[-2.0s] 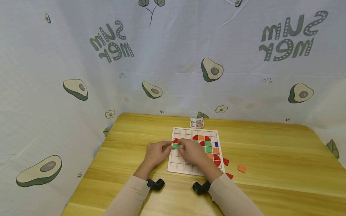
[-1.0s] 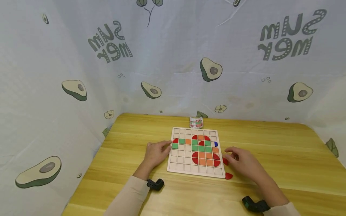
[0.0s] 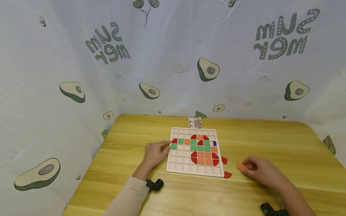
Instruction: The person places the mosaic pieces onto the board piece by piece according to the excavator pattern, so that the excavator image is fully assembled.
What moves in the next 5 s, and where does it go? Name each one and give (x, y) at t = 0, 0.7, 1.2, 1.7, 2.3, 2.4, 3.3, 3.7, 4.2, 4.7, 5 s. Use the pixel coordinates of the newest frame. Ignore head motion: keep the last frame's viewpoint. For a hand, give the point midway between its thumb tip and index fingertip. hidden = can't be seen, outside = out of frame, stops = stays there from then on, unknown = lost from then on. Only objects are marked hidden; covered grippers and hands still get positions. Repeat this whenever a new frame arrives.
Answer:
orange square tile: (241, 166) (220, 161) (207, 160) (195, 163) (174, 154) stops
right hand: (248, 169) (228, 166) (215, 165) (203, 167) (181, 156) (180, 155) (180, 154) (187, 154) (220, 154) (232, 163) (231, 163)

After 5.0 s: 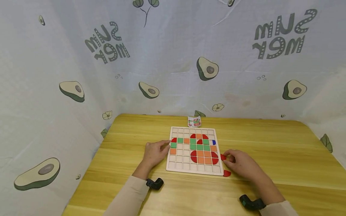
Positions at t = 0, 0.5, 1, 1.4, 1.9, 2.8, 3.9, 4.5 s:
red quarter-circle tile: (223, 157) (225, 155) (198, 157) (178, 160) (172, 157) stops
right hand: (231, 162) (232, 160) (206, 162) (185, 164) (178, 160) (194, 164) (231, 176) (228, 173)

